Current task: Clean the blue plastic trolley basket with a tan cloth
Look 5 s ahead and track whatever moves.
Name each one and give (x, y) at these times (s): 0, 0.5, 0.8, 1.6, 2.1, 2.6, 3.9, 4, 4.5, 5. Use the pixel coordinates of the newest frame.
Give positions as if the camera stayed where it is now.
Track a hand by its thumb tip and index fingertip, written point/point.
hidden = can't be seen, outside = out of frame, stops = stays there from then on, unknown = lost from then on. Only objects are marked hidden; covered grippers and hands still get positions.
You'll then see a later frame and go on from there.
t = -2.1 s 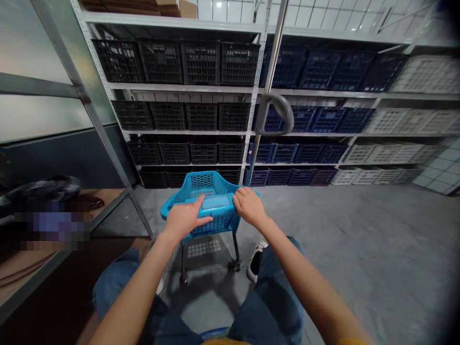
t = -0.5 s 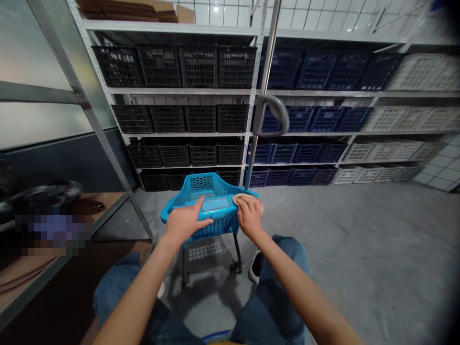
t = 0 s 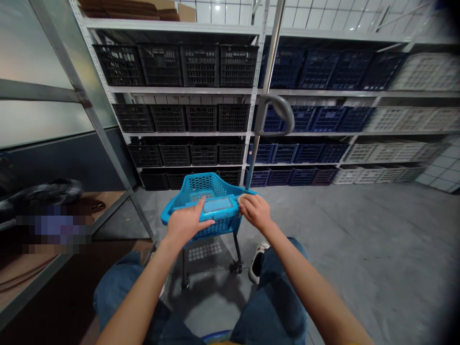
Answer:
tan cloth: (242, 198) (249, 207) (263, 212) (259, 201) (245, 202) (245, 204) (209, 218) (219, 210) (216, 206) (204, 211)
left hand: (212, 222)/(202, 198) (212, 222)/(203, 198) (212, 222)/(202, 198) (213, 223)/(203, 200) (212, 222)/(203, 199) (214, 223)/(202, 200) (202, 226)/(189, 219) stops
right hand: (243, 204)/(241, 202) (247, 200)/(244, 202) (238, 200)/(237, 202) (251, 189)/(252, 194) (245, 205)/(241, 203) (245, 196)/(242, 197) (202, 199)/(206, 203) (214, 194)/(217, 199) (214, 192)/(218, 196) (202, 195)/(206, 198)

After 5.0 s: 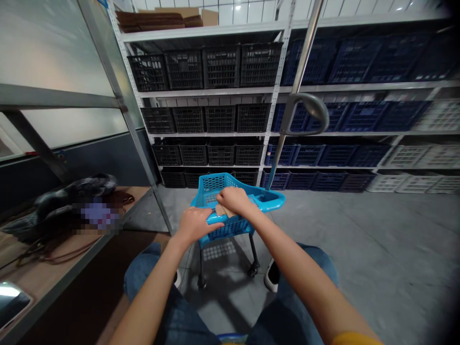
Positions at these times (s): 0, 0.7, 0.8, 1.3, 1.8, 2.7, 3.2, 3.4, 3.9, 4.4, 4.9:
tan cloth: (224, 210) (242, 212) (255, 212) (255, 207) (248, 207) (239, 208) (246, 204) (254, 204) (242, 206) (241, 198) (241, 200)
left hand: (222, 224)/(209, 218) (222, 226)/(211, 216) (221, 225)/(212, 215) (214, 213)/(210, 217) (213, 213)/(210, 218) (219, 213)/(215, 220) (231, 216)/(227, 221) (231, 216)/(227, 221) (231, 214)/(228, 219) (230, 213)/(227, 220) (227, 214)/(224, 222)
right hand: (222, 194)/(225, 197) (242, 201)/(246, 206) (256, 200)/(257, 206) (254, 206)/(253, 207) (246, 208)/(246, 208) (234, 215)/(233, 213) (246, 206)/(245, 208) (250, 197)/(249, 200) (235, 198)/(236, 200) stops

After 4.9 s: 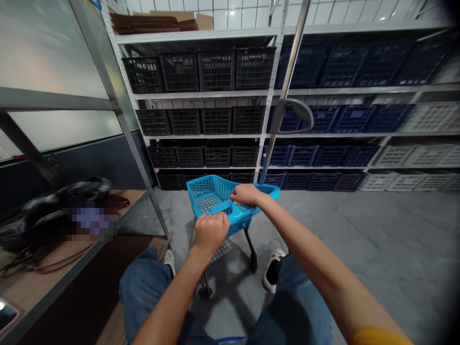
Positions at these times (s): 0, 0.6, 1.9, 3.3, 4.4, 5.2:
tan cloth: (238, 202) (242, 202) (258, 201) (241, 207) (252, 216) (233, 210)
left hand: (224, 216)/(222, 224) (222, 217)/(219, 225) (219, 219)/(216, 227) (213, 218)/(211, 225) (213, 218)/(210, 226) (209, 217)/(207, 224)
right hand: (232, 196)/(236, 202) (235, 196)/(239, 201) (251, 194)/(256, 201) (235, 197)/(238, 202) (220, 206)/(223, 209) (218, 210)/(221, 213)

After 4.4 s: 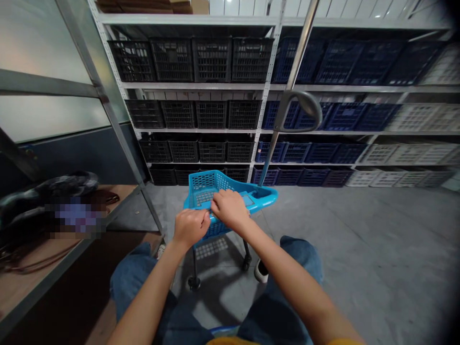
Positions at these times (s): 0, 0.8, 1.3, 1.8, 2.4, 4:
tan cloth: (246, 212) (228, 207) (218, 204) (258, 207) (260, 202) hidden
left hand: (207, 214)/(204, 222) (203, 214)/(201, 220) (201, 212)/(201, 215) (199, 211)/(199, 216) (193, 212)/(195, 214) (199, 207)/(193, 215)
right hand: (214, 202)/(217, 205) (212, 206)/(215, 210) (221, 192)/(223, 194) (257, 195)/(257, 202) (259, 189)/(260, 196) unknown

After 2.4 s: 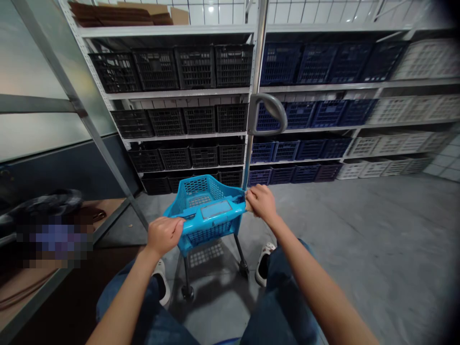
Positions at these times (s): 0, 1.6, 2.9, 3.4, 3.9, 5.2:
tan cloth: (249, 205) hidden (257, 226) (250, 229) (243, 232) (242, 221)
left hand: (181, 222)/(184, 224) (187, 216)/(182, 225) (194, 215)/(190, 224) (197, 214)/(193, 224) (201, 213)/(197, 221) (205, 211)/(201, 219)

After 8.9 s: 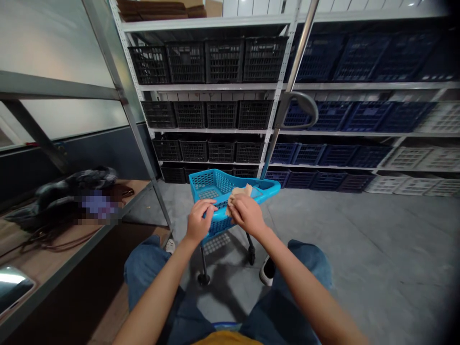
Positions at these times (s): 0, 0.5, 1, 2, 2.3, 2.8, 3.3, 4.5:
tan cloth: (239, 196) (235, 198) (235, 202) (235, 201) (248, 193) (245, 194) (251, 195) (249, 198)
right hand: (235, 205)/(233, 205) (226, 209)/(226, 209) (229, 215)/(227, 212) (229, 222)/(228, 223) (238, 199)/(238, 201) (239, 197)/(238, 198) (249, 194)/(247, 195) (244, 216)/(242, 218)

